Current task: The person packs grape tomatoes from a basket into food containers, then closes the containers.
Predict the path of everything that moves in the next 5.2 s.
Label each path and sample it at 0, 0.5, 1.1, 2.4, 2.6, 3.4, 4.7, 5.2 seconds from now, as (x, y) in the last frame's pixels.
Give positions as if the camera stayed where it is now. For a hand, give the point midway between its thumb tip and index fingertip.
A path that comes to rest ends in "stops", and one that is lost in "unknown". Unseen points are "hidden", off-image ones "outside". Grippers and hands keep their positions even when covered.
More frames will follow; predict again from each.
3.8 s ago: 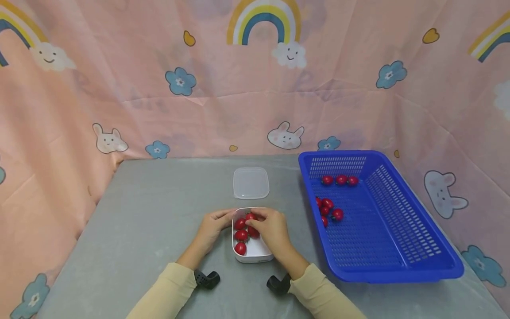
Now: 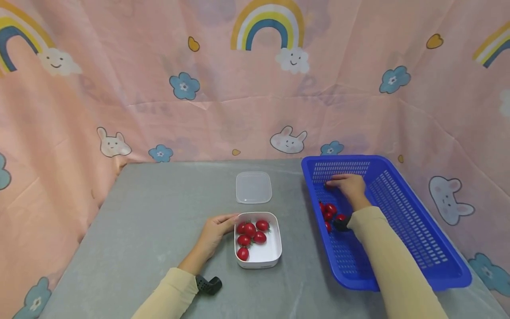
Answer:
red grape tomato: (329, 184) (329, 182) (318, 167) (278, 198) (275, 199) (266, 215) (254, 240) (254, 243)
right hand: (336, 180) (334, 177) (326, 165) (286, 192) (284, 195) (274, 210) (259, 237) (258, 241)

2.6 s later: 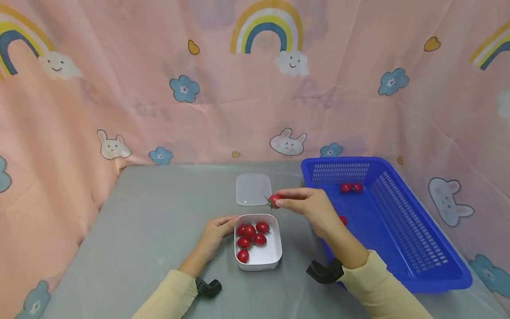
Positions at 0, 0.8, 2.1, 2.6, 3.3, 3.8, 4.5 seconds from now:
red grape tomato: (275, 201) (266, 217) (254, 241) (254, 244) (266, 260) stops
right hand: (284, 197) (274, 212) (259, 238) (258, 243) (258, 243) (275, 233) (337, 184)

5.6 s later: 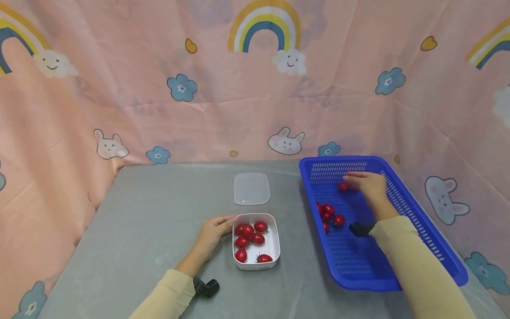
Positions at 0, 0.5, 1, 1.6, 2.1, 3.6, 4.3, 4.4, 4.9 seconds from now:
red grape tomato: (343, 187) (343, 187) (344, 186) (341, 187) (336, 166) (278, 187) (258, 209) (256, 213) (252, 220)
right hand: (353, 174) (353, 176) (349, 182) (346, 184) (342, 163) (283, 184) (264, 206) (263, 209) (258, 217)

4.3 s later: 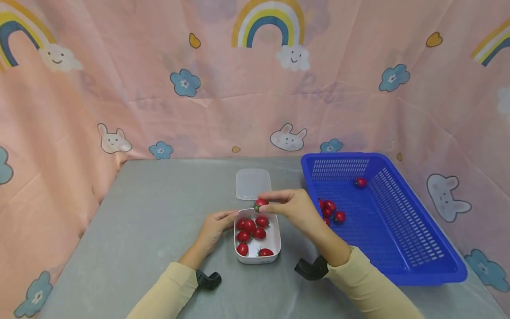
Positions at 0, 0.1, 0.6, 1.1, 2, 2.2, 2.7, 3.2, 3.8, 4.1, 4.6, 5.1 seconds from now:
red grape tomato: (261, 205) (259, 208) (254, 215) (252, 223) (251, 235) (251, 236) (251, 237) (256, 243) stops
right hand: (266, 201) (265, 205) (260, 213) (257, 218) (254, 234) (254, 235) (255, 236) (253, 228) (271, 211) (279, 207) (307, 191) (327, 185)

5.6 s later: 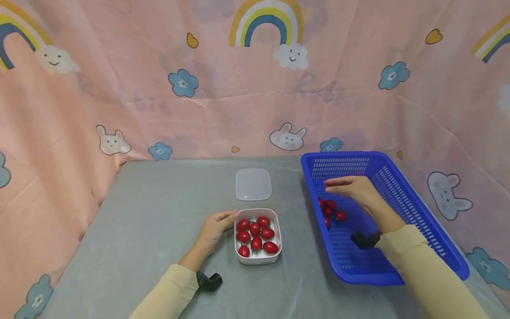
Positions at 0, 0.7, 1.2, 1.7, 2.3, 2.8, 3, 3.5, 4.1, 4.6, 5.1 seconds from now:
red grape tomato: (330, 205) (330, 205) (331, 203) (331, 192) (319, 177) (300, 177) (291, 180) (272, 187) (258, 198) (251, 215) (245, 225)
right hand: (332, 184) (334, 190) (333, 197) (335, 190) (325, 172) (307, 172) (298, 175) (280, 182) (266, 193) (256, 211) (252, 220)

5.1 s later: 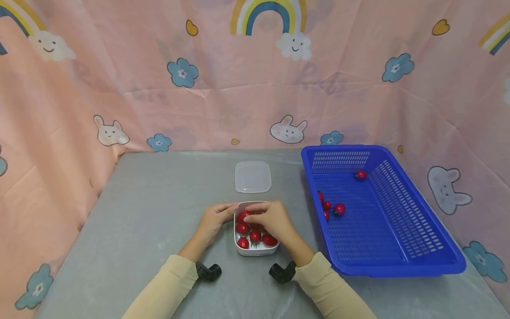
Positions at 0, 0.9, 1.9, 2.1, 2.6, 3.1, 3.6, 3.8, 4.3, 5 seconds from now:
right hand: (252, 214) (253, 211) (292, 175) (306, 167) (337, 155) (362, 151) (371, 160) (370, 163) (368, 166) (364, 168)

